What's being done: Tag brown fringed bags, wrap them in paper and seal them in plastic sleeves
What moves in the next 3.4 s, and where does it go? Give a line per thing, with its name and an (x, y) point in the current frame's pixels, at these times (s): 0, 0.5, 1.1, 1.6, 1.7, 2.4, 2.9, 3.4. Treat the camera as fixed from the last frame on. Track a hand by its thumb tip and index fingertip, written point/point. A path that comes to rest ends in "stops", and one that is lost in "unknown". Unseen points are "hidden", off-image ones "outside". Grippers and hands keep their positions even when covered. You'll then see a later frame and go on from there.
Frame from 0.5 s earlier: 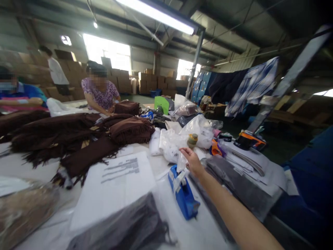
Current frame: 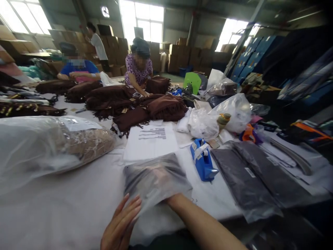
brown fringed bag: (153, 176) (155, 184) (155, 184) (156, 191) (156, 191) (158, 187) stops
clear plastic sleeve: (155, 184) (157, 194) (158, 194) (156, 195) (156, 195) (161, 192) (160, 187) (158, 195)
small white packet: (185, 155) (163, 179) (163, 179) (165, 183) (165, 184) hidden hidden hidden
strip of clear tape: hidden hidden hidden hidden hidden (215, 165) (216, 163) (215, 179)
left hand: (133, 222)/(141, 212) (119, 244)/(137, 229) (128, 238)/(139, 225) (120, 203)/(124, 198) (128, 195)/(128, 190) (155, 192)/(149, 190) (155, 193)/(149, 190) (152, 189)/(148, 192)

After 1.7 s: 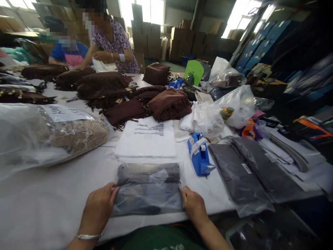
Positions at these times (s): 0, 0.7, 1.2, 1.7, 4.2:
brown fringed bag: (148, 185) (150, 182) (150, 182) (150, 182) (233, 159)
clear plastic sleeve: (148, 190) (153, 186) (153, 182) (151, 189) (233, 161)
strip of clear tape: hidden (212, 161) (213, 158) (211, 175) hidden
left hand: (118, 190)/(119, 185) (147, 187)/(142, 185) (147, 187)/(141, 185) (144, 184)/(140, 187) unknown
right hand: (182, 190)/(182, 195) (221, 161)/(213, 161) (220, 162)/(215, 157) (212, 174)/(221, 160) (320, 202)/(309, 199)

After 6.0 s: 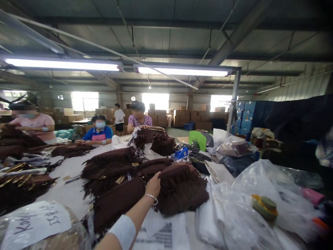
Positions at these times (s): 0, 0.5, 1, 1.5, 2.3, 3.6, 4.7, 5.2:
brown fringed bag: (180, 182) outside hidden outside hidden hidden hidden hidden
left hand: (161, 181)/(163, 174) outside unknown

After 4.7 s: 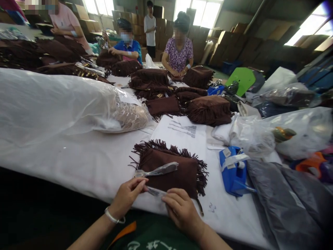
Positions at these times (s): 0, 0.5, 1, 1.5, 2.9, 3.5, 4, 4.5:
brown fringed bag: (171, 172) (172, 171) (169, 164) (171, 170) (168, 175) (175, 173) (180, 173) (178, 179)
left hand: (146, 182)/(148, 180) (142, 191)/(144, 188) (149, 165)/(147, 161) (128, 183)/(124, 188) (135, 160)/(149, 159) (173, 188)/(180, 175) (185, 190)/(196, 188) (187, 204)/(199, 204)
right hand: (168, 205)/(160, 194) (157, 178)/(151, 168) (159, 167)/(153, 161) (161, 176)/(155, 165) (162, 189)/(151, 177) (181, 210)/(173, 202) (202, 194)/(191, 189) (209, 183)/(201, 176)

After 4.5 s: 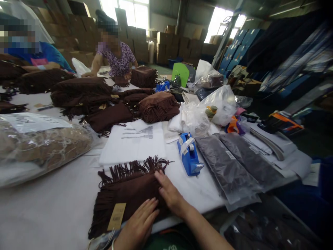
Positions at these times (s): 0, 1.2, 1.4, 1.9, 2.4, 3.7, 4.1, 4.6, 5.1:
brown fringed bag: (130, 200) (119, 181) (121, 176) (118, 170) (124, 194) (116, 176) stops
clear plastic sleeve: (133, 142) (133, 142) (133, 142) (133, 142) (133, 142) (138, 144) (138, 144) (144, 147) (147, 150)
left hand: (149, 219)/(160, 211) (103, 172)/(107, 183) (114, 165)/(121, 174) (125, 206)/(134, 189) (111, 194)/(120, 188) (128, 154)/(126, 157) (132, 147)/(132, 150) (136, 153)/(134, 152) (121, 154)/(127, 155)
right hand: (164, 185)/(158, 180) (153, 162)/(148, 170) (150, 163)/(144, 171) (146, 197)/(135, 183) (140, 166)/(144, 171) (132, 188)/(123, 186) (140, 151)/(138, 156) (154, 148)/(151, 149) (174, 158)/(172, 154)

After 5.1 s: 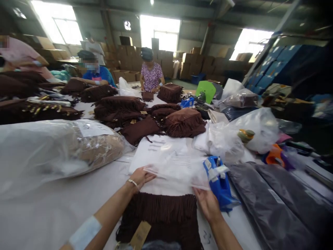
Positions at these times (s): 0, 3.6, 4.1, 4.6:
clear plastic sleeve: (174, 167) (186, 173) stops
small white packet: hidden (234, 152) (249, 154) (196, 222)
right hand: (205, 184)/(201, 178) (236, 151)/(237, 151) (251, 153)/(250, 156) (210, 242)/(207, 248)

